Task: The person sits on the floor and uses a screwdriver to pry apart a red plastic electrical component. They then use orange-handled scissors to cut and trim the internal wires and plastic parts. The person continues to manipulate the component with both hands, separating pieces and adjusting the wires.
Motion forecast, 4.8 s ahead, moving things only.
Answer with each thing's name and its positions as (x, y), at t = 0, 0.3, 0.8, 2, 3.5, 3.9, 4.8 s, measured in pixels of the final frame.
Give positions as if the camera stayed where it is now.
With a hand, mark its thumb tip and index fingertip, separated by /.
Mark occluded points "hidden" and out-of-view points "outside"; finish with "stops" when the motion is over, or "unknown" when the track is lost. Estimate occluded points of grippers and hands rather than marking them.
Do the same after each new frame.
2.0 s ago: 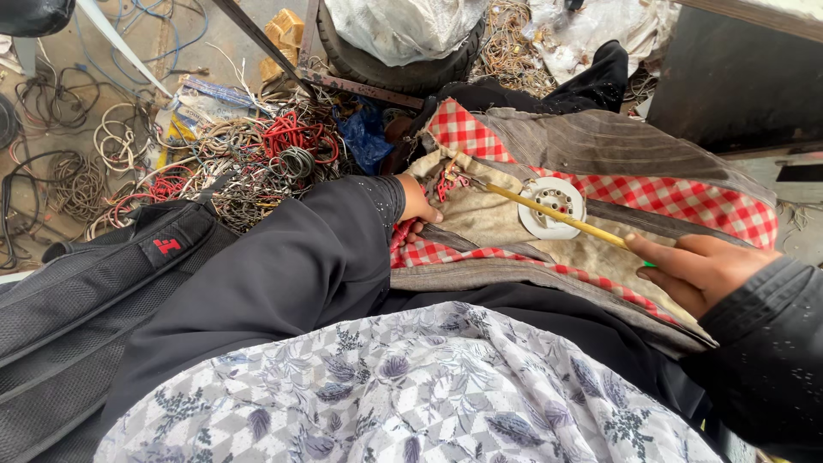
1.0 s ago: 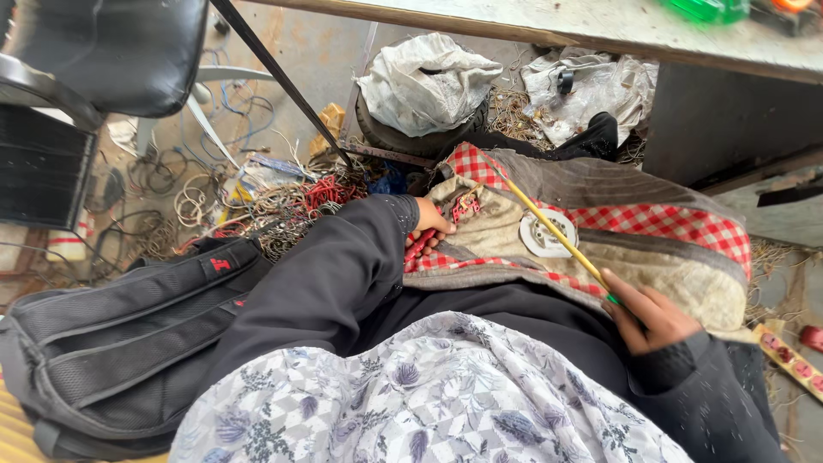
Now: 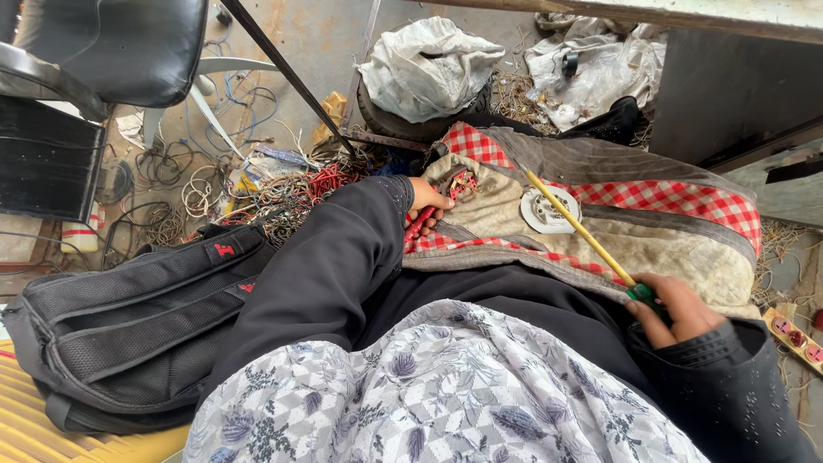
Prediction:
long yellow screwdriver with green handle: (589, 239) (553, 250) (556, 254) (569, 252) (613, 214) (604, 205) (562, 258)
red-handled cutting pliers: (426, 212) (429, 212) (435, 209) (439, 207) (449, 208) (448, 207) (455, 197)
red plastic electrical component: (462, 185) (464, 184) (471, 183) (478, 183) (485, 178) (483, 176) (491, 172)
left hand: (454, 205)/(437, 218) (457, 204)/(440, 216) (463, 203)/(446, 216) (468, 205)/(450, 214) (474, 199)/(461, 213) (475, 199)/(460, 212) (480, 193)/(464, 204)
right hand: (629, 305)/(637, 276) (596, 309)/(596, 279) (601, 314)/(603, 287) (629, 306)/(609, 276) (666, 231)/(650, 233) (661, 245)/(642, 222) (609, 331)/(603, 303)

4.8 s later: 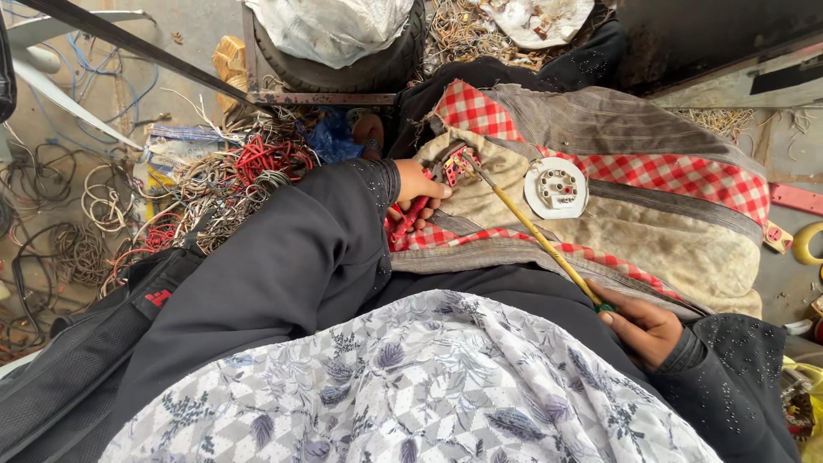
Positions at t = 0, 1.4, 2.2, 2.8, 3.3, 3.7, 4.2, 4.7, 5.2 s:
long yellow screwdriver with green handle: (547, 244) (550, 243) (596, 229) (634, 206) (635, 189) (627, 181) (617, 176) (600, 174) (610, 171)
right hand: (605, 320)/(594, 288) (608, 314)/(592, 285) (666, 260)/(635, 247) (705, 225)/(681, 223) (713, 206)/(682, 195) (705, 200)/(680, 185) (690, 188)/(676, 176) (665, 184)/(653, 177) (671, 192)/(662, 180)

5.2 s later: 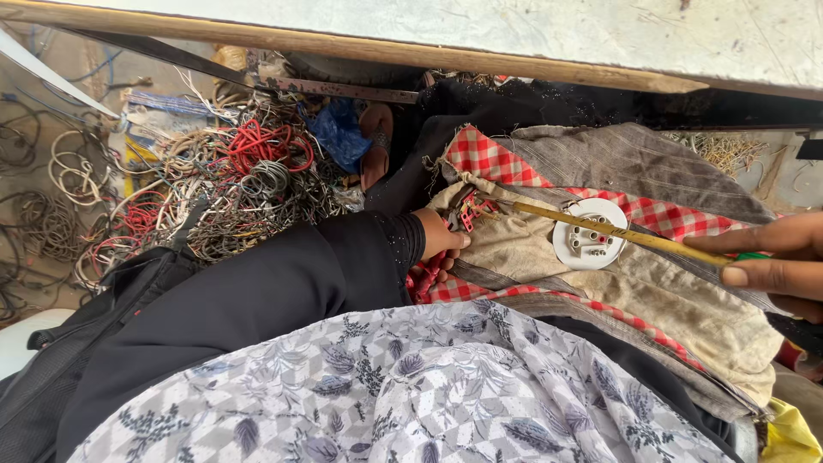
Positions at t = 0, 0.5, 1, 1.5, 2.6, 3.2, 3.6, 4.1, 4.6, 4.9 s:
long yellow screwdriver with green handle: (649, 240) (646, 235) (624, 297) (660, 294) (635, 305) (618, 351) (619, 348) outside stops
red-handled cutting pliers: (442, 247) (441, 245) (452, 252) (461, 256) (496, 336) (538, 391) (539, 381) (555, 352) (565, 353) (580, 366)
red plastic electrical component: (475, 208) (474, 206) (493, 216) (501, 223) (559, 309) (595, 382) (580, 334) (605, 340) (618, 342) (636, 363)
left hand: (471, 238)/(456, 254) (470, 236)/(455, 253) (483, 247)/(464, 258) (487, 272)/(467, 270) (483, 335)/(489, 332) (515, 372)/(531, 378) (561, 397)/(570, 384) (575, 367)/(586, 354) (576, 396)/(576, 351) (590, 413)/(589, 341)
right hand: (714, 280)/(700, 258) (718, 279)/(695, 248) (675, 359)/(673, 315) (680, 379)/(675, 346) (662, 362)/(653, 332) (650, 367)/(654, 343) (664, 399)/(659, 358) (611, 414)/(648, 406) (614, 389)/(628, 397) (631, 402)/(650, 422)

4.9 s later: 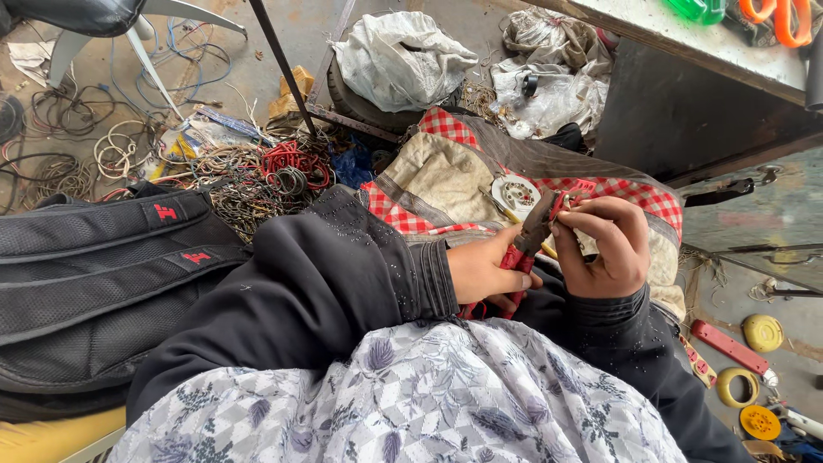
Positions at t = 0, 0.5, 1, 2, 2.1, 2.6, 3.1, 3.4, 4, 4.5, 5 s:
long yellow screwdriver with green handle: (519, 223) (519, 223) (519, 223) (581, 253) (631, 247) (545, 260) (529, 251) (535, 255) (558, 282) (544, 257) (542, 269)
red-handled cutting pliers: (527, 244) (533, 252) (530, 244) (434, 142) (420, 134) (440, 151) (438, 153) (438, 153) (431, 211) (416, 220) (420, 209)
red plastic electrical component: (566, 203) (589, 203) (584, 202) (460, 75) (447, 64) (453, 125) (450, 130) (450, 135) (451, 195) (442, 188) (448, 180)
left hand: (530, 280)/(538, 234) (524, 294)/(545, 234) (555, 296)/(538, 275) (472, 173)/(454, 157) (462, 161)/(441, 149) (479, 184)/(457, 177) (477, 187)/(456, 180) (472, 186)/(458, 168) (434, 238)/(427, 226) (437, 232)/(428, 230) (441, 220)/(432, 220)
right hand: (558, 220)/(567, 214) (567, 227)/(572, 228) (563, 252)/(585, 224) (612, 328)/(620, 301) (647, 343)/(635, 306) (597, 349)/(575, 313) (597, 348)/(569, 319) (613, 344)/(572, 322) (633, 334)/(596, 326) (605, 287)/(567, 292) (595, 327)/(579, 309)

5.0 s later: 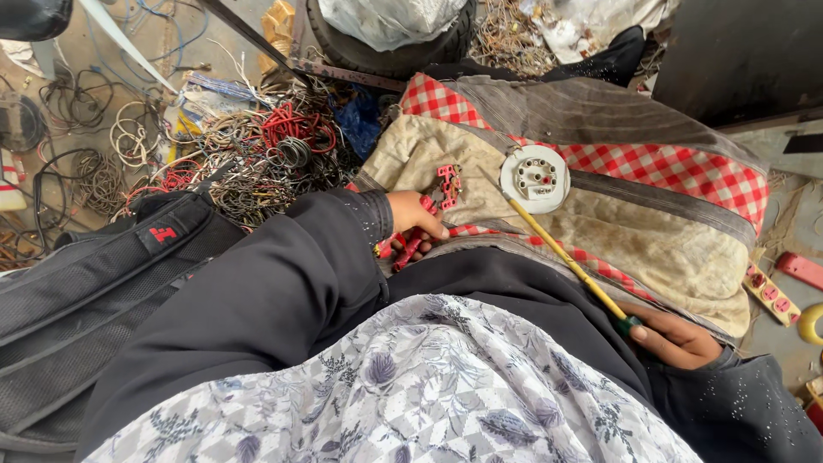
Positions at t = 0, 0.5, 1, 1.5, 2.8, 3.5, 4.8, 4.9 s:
long yellow screwdriver with green handle: (572, 264) (559, 268) (563, 258) (586, 209) (619, 255) (641, 365) outside outside
red-handled cutting pliers: (419, 225) (422, 225) (418, 224) (417, 223) (420, 212) (472, 281) (500, 314) (497, 310)
red plastic electrical component: (447, 185) (451, 186) (450, 186) (443, 188) (455, 181) (494, 260) (557, 290) (553, 283)
left hand: (445, 235)/(435, 235) (447, 239)/(435, 237) (450, 235)/(442, 232) (447, 237)/(435, 237) (438, 238)/(426, 226) (498, 299)/(495, 267) (515, 349)/(499, 327) (513, 351)/(501, 327)
right hand: (637, 334)/(618, 309) (627, 333)/(608, 314) (641, 323)/(622, 298) (647, 229)/(646, 228) (632, 330)/(643, 285) (593, 356)/(615, 297) (584, 312)/(596, 260) (581, 301)/(583, 249)

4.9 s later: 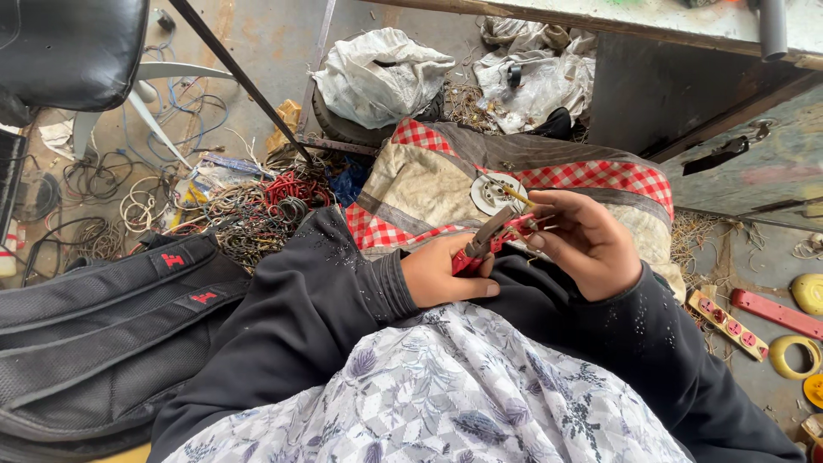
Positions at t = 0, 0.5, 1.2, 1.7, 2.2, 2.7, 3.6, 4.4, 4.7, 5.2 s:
red-handled cutting pliers: (475, 250) (465, 235) (470, 246) (473, 232) (415, 222) (431, 218) (425, 205) stops
red plastic electrical component: (517, 229) (502, 219) (505, 234) (532, 245) (538, 258) (538, 259) (521, 239) (514, 269) (514, 248) (448, 202)
left hand: (492, 292)/(481, 277) (480, 257)/(492, 239) (488, 264)/(499, 245) (474, 245)/(485, 231) (423, 209)/(408, 197) (434, 224)/(433, 206) (495, 245)/(511, 230) (506, 257)/(511, 243) (505, 259)/(509, 231) (448, 202)/(459, 188)
right hand: (539, 238)/(536, 197) (524, 247)/(525, 194) (531, 263)/(531, 219) (548, 257)/(555, 243) (544, 267)/(553, 271) (546, 273)/(558, 277) (539, 247)/(539, 226) (526, 253)/(521, 243) (530, 246)/(527, 237) (635, 117)/(639, 107)

